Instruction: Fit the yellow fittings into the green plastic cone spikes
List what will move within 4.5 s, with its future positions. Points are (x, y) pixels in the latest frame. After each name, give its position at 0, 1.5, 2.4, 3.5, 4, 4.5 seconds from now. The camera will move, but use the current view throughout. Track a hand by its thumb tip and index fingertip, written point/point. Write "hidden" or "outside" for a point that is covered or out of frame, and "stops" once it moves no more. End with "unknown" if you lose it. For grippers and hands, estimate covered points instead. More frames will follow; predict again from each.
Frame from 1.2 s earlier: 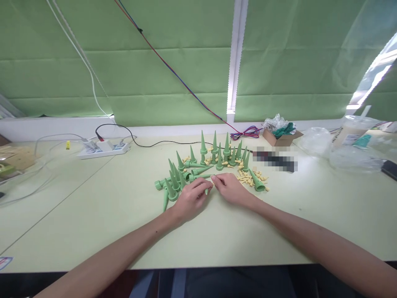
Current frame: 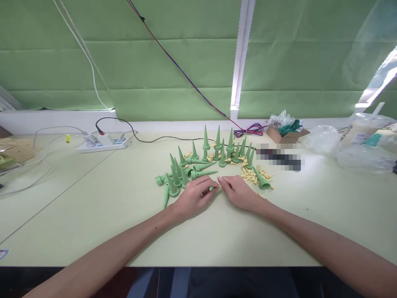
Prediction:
green plastic cone spike: (211, 190) (213, 187) (215, 192) (213, 184) (213, 186) (223, 171)
small yellow fitting: (218, 187) (219, 184) (221, 187) (218, 184) (218, 181) (220, 166)
left hand: (215, 188)/(220, 190) (218, 189)/(222, 185) (214, 190)/(221, 192) (214, 189)/(220, 181) (217, 190)/(223, 182) (217, 193)/(218, 199)
right hand: (217, 178)/(228, 191) (221, 177)/(229, 191) (221, 177)/(231, 191) (216, 188)/(216, 184) (220, 183)/(220, 186) (224, 163)/(225, 168)

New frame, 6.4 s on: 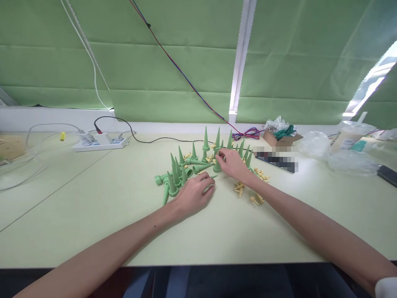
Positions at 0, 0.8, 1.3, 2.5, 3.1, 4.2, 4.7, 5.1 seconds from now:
green plastic cone spike: (201, 176) (201, 176) (208, 181) (208, 179) (210, 177) (212, 178) stops
left hand: (212, 185)/(214, 189) (221, 200)/(215, 207) (209, 183)/(214, 181) (210, 182)/(211, 185) (214, 183)/(212, 183) (211, 179)/(211, 179) stops
right hand: (218, 156)/(219, 161) (218, 178)/(214, 181) (226, 179)/(214, 179) (219, 174)/(211, 176) (222, 166)/(220, 167) (242, 175)/(240, 177) (242, 174)/(241, 178) (238, 172)/(240, 178)

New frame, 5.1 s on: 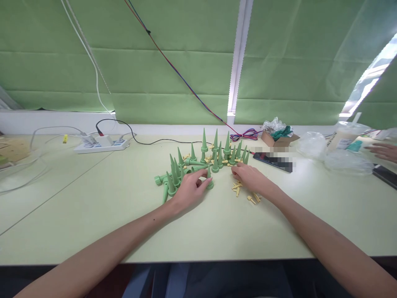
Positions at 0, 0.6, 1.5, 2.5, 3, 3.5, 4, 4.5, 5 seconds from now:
left hand: (211, 178)/(210, 180) (209, 177)/(208, 177) (212, 180)/(211, 179) (210, 178)/(213, 180) (209, 177)/(211, 180) (209, 176)/(209, 184) (208, 174)/(206, 164) (210, 179)/(206, 182) (210, 178)/(205, 184)
right hand: (236, 173)/(238, 178) (221, 179)/(221, 182) (222, 173)/(219, 176) (216, 176)/(215, 178) (217, 176)/(214, 179) (215, 178)/(213, 179) (218, 174)/(218, 177) (218, 175)/(218, 179) (218, 175)/(219, 181)

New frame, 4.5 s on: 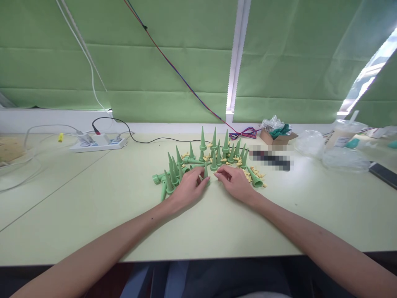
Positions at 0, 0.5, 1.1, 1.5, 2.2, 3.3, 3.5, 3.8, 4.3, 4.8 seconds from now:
green plastic cone spike: (206, 175) (208, 177) (209, 178) (209, 177) (209, 179) (212, 175) (213, 176) (214, 177) (215, 181) (214, 181)
left hand: (209, 177)/(205, 181) (209, 176)/(204, 183) (211, 176)/(204, 183) (211, 177)/(205, 183) (211, 183)/(213, 182) (208, 178)/(211, 174) (209, 175)/(207, 178) (210, 174)/(204, 186) (212, 176)/(206, 185) (213, 178)/(207, 182)

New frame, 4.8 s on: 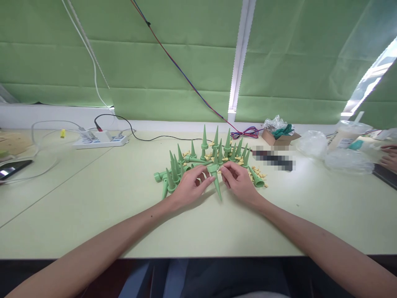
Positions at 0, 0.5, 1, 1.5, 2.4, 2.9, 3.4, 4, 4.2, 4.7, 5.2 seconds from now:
green plastic cone spike: (216, 180) (215, 177) (213, 176) (215, 176) (214, 175) (213, 178) (213, 177) (217, 171) (215, 176) (216, 179) (216, 180)
left hand: (215, 176)/(208, 181) (214, 179)/(213, 174) (213, 180)/(214, 172) (207, 179)/(219, 174) (211, 172)/(205, 186) (214, 177)/(207, 185) (213, 181)/(214, 181) (211, 172)/(208, 178) (211, 173)/(206, 187) (213, 175)/(207, 188) (216, 180)/(208, 185)
right hand: (221, 167)/(223, 176) (222, 167)/(221, 174) (221, 168)/(221, 177) (220, 169)/(227, 181) (220, 169)/(224, 178) (219, 170)/(223, 180) (218, 170)/(228, 183) (224, 164)/(229, 176) (221, 167)/(225, 178) (221, 167)/(225, 179) (221, 167)/(227, 185)

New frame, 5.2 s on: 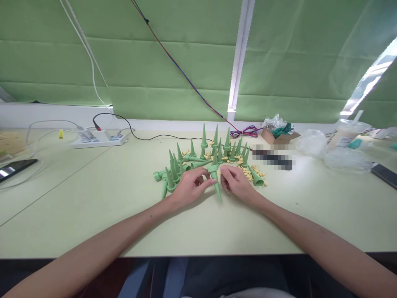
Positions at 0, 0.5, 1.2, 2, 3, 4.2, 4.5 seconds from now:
green plastic cone spike: (215, 179) (214, 175) (212, 171) (213, 176) (216, 169) (216, 178) (214, 174)
left hand: (216, 179)/(208, 184) (212, 180)/(214, 177) (208, 168)/(206, 180) (215, 177)/(209, 185) (211, 172)/(208, 176) (217, 180)/(212, 174) (215, 181)/(213, 172)

